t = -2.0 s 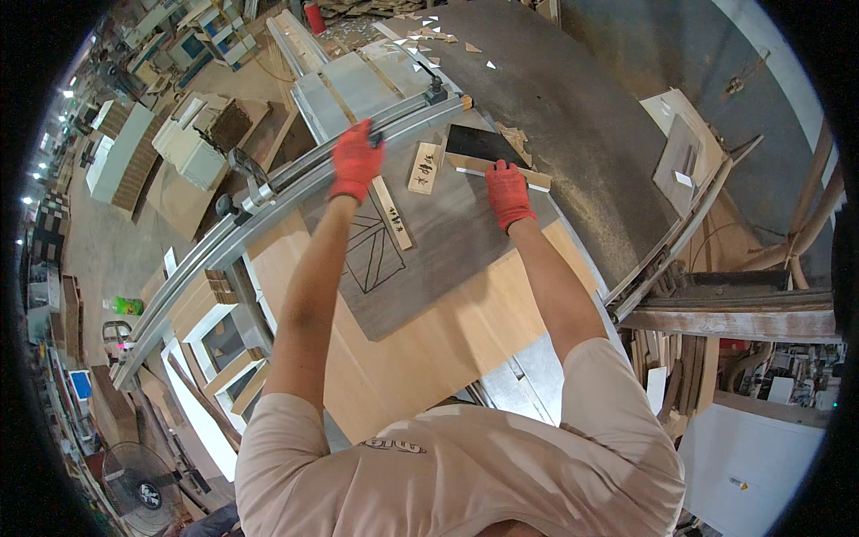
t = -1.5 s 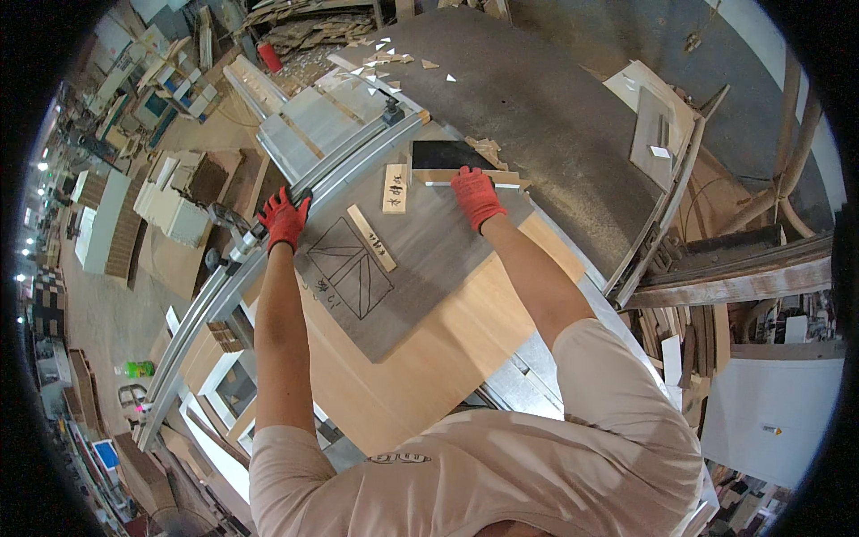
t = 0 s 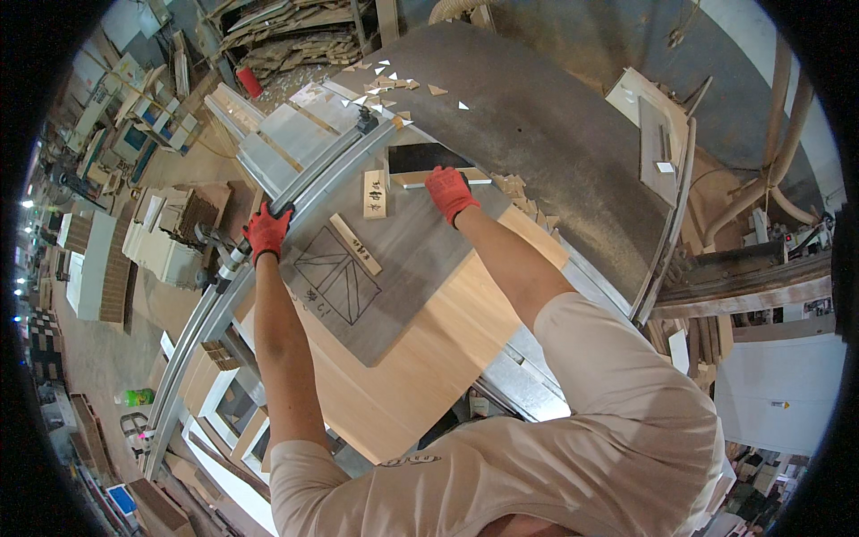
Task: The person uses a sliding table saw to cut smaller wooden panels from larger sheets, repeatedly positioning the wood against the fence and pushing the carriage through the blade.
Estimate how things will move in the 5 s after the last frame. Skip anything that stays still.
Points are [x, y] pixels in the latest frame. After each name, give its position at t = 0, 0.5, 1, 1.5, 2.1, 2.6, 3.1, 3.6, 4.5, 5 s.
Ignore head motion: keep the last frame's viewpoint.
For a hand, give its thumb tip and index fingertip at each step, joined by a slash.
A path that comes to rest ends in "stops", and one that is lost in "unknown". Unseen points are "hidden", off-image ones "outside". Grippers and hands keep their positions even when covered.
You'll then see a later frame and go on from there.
sliding saw carriage with fence and jig board: [389, 268] [393, 269] [393, 276] [391, 283] [399, 288] stops
short white-faced wood strip: [444, 177] [446, 180] [451, 181] [437, 190] [488, 244] [649, 415] [638, 421] [633, 420] hidden hidden
short white-faced wood strip: hidden hidden hidden hidden hidden hidden hidden hidden [265, 459] [238, 457]
left hand: [291, 211]/[265, 203] [297, 215]/[269, 204] [360, 279]/[323, 250] [435, 372]/[414, 350] [438, 370]/[417, 346] [412, 356]/[394, 333] [410, 355]/[394, 334] [413, 355]/[396, 336] [362, 455]/[330, 452] [382, 446]/[350, 440]
right hand: [437, 185]/[436, 177] [440, 187]/[443, 183] [490, 194]/[506, 168] [460, 212]/[470, 173] [502, 280]/[514, 260] [628, 428]/[640, 431] [625, 434]/[635, 435] [625, 394]/[623, 395] [300, 449]/[280, 439] [264, 445]/[244, 440]

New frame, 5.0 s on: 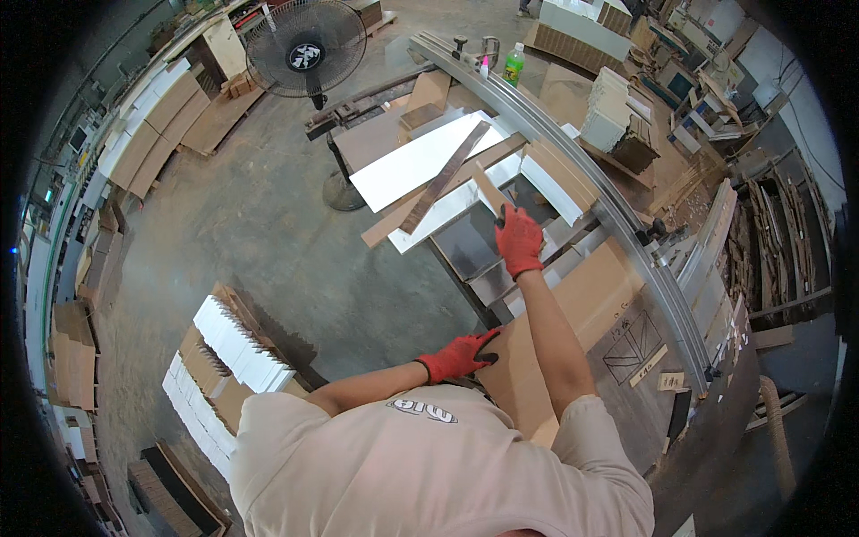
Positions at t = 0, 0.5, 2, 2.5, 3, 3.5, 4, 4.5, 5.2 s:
short white-faced wood strip: [493, 196] [505, 204] [554, 288] [570, 326] [572, 340] [573, 346] [585, 352] stops
left hand: [494, 361]/[500, 328] [495, 361]/[501, 327] [467, 214]/[462, 209] [577, 297]/[583, 253] [589, 312]/[597, 281] [593, 314]/[603, 278] [604, 328]/[615, 302] [600, 330]/[618, 315] [607, 331]/[619, 311]
right hand: [498, 229]/[508, 209] [511, 226]/[521, 207] [551, 329]/[556, 316] [553, 354]/[562, 343] [553, 360]/[560, 348] [552, 368]/[562, 353] [556, 371]/[567, 359] stops

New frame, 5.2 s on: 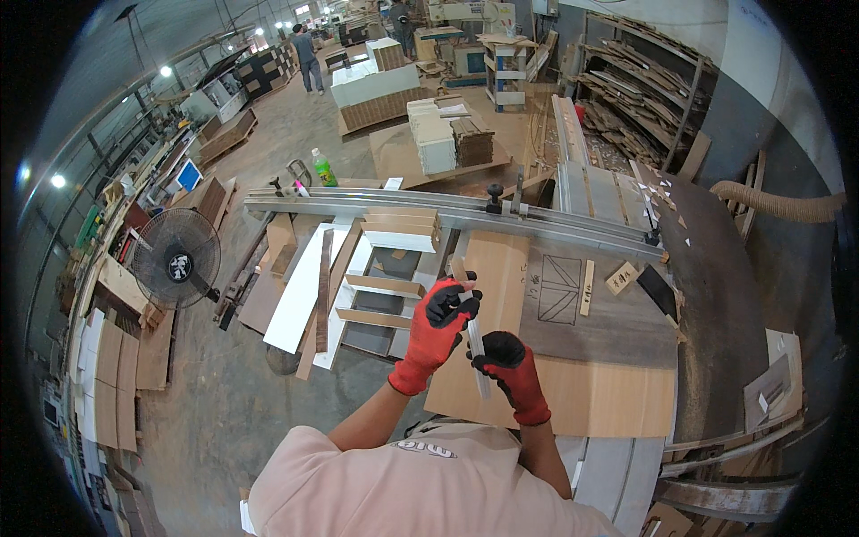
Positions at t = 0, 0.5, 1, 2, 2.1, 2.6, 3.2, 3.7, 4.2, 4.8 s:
short white-faced wood strip: [474, 330] [473, 332] [474, 332] [475, 331] [475, 331] [475, 330] [476, 330] [488, 331] [614, 340] [654, 316]
left hand: [473, 305]/[470, 283] [471, 306]/[465, 281] [476, 303]/[462, 268] [476, 306]/[471, 282] [476, 304]/[470, 280] [476, 306]/[474, 284] [476, 304]/[438, 251] [489, 307]/[481, 268] [579, 346]/[590, 312] [640, 321]/[649, 308]
right hand: [479, 363]/[482, 346] [478, 364]/[479, 346] [482, 364]/[482, 343] [482, 364]/[482, 343] [482, 364]/[483, 344] [480, 363]/[483, 348] [482, 360]/[485, 345] [492, 365]/[497, 349] [611, 369]/[623, 359] [667, 341]/[686, 334]

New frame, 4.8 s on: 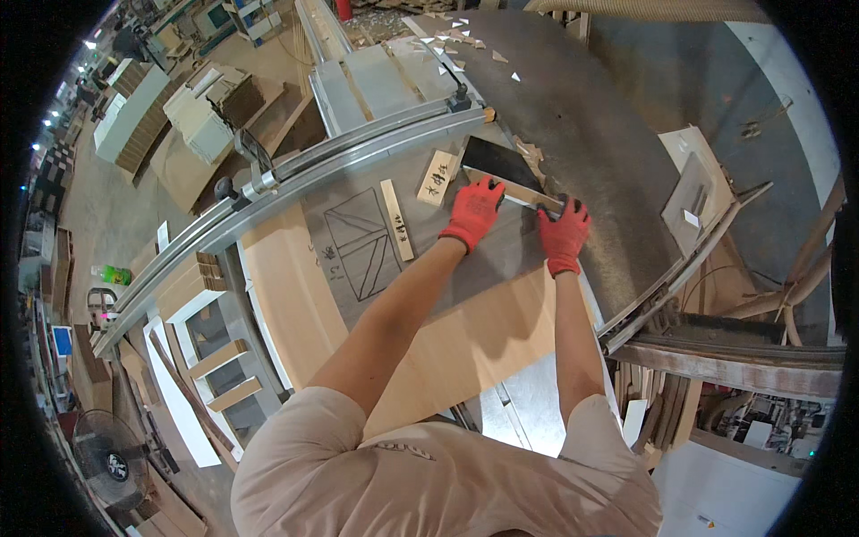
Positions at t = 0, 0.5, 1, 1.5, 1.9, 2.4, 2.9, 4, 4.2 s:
left hand: [496, 206]/[501, 186] [495, 202]/[499, 179] [488, 201]/[463, 174] [476, 197]/[466, 176] [394, 169]/[378, 151] [337, 144]/[321, 139] [337, 145]/[318, 137] [332, 146]/[314, 133] [339, 146]/[317, 133]
right hand: [544, 213]/[566, 195] [544, 210]/[566, 195] [506, 202]/[511, 182] [506, 197]/[507, 183] [505, 198]/[508, 192] [496, 194]/[502, 180] [494, 193]/[499, 179] [493, 187]/[497, 178] [500, 189]/[505, 183]

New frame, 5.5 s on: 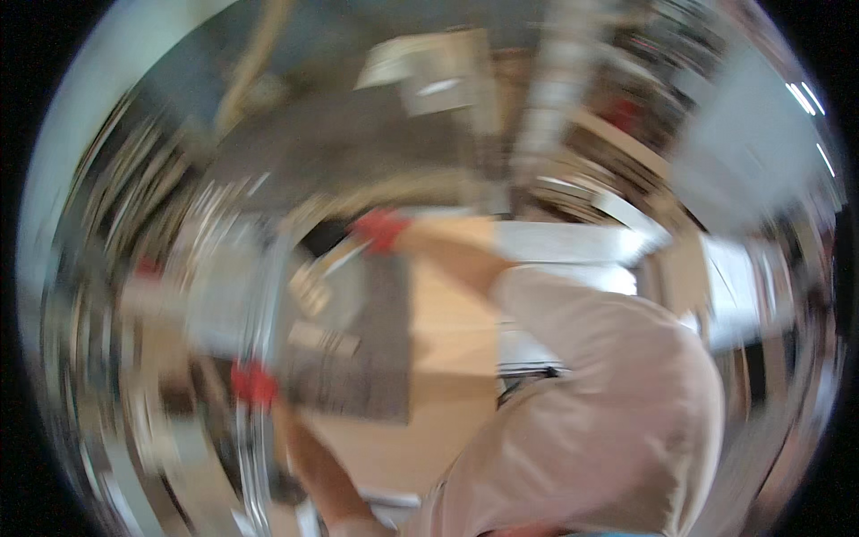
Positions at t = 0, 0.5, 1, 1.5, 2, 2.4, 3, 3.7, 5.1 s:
sliding saw carriage with fence and jig board: [373, 342] [364, 340] [352, 342] [350, 338] [363, 337] stops
short white-faced wood strip: [349, 251] [462, 310] [653, 300] [660, 292] hidden hidden hidden hidden hidden
long dark wooden slat: outside outside outside outside outside outside outside [345, 303] [363, 195]
left hand: [261, 334]/[243, 336] [269, 323]/[248, 333] [241, 340]/[223, 351] [245, 338]/[226, 346] [307, 390]/[284, 389] [372, 490]/[350, 504] outside [450, 357]/[431, 351] [388, 338]/[365, 329]
right hand: [382, 245]/[366, 222] [482, 329]/[482, 306] [647, 321]/[656, 316] [657, 313]/[664, 306] [608, 281]/[618, 271] [426, 369]/[418, 359] [435, 423]/[426, 417] [408, 322]/[388, 296] [413, 194]/[401, 184]

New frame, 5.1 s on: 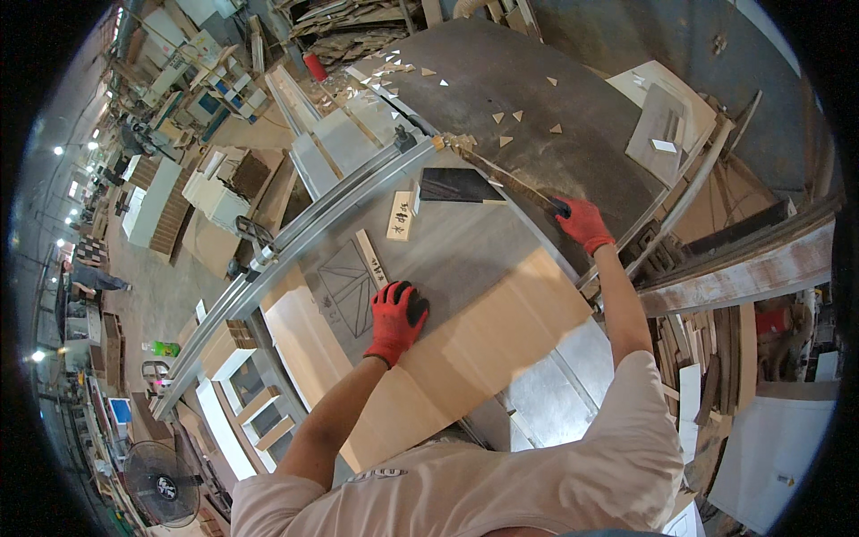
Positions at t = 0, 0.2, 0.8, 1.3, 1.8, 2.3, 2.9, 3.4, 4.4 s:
long dark wooden slat: [517, 180] [507, 171] [495, 159] [529, 102] [540, 184] [547, 184] [537, 118] [510, 183] [256, 457]
left hand: [424, 311]/[414, 290] [422, 312]/[413, 290] [423, 313]/[413, 292] [422, 315]/[413, 290] [423, 315]/[414, 292] [421, 314]/[412, 292] [424, 313]/[414, 289] [434, 303]/[422, 282] [275, 446]/[268, 449]
right hand: [559, 217]/[557, 199] [547, 204]/[545, 185] [531, 191]/[531, 173] [540, 139]/[547, 125] [589, 226]/[591, 205] [593, 232]/[595, 213] [564, 151]/[568, 139] [521, 251]/[537, 229] [368, 414]/[349, 397]

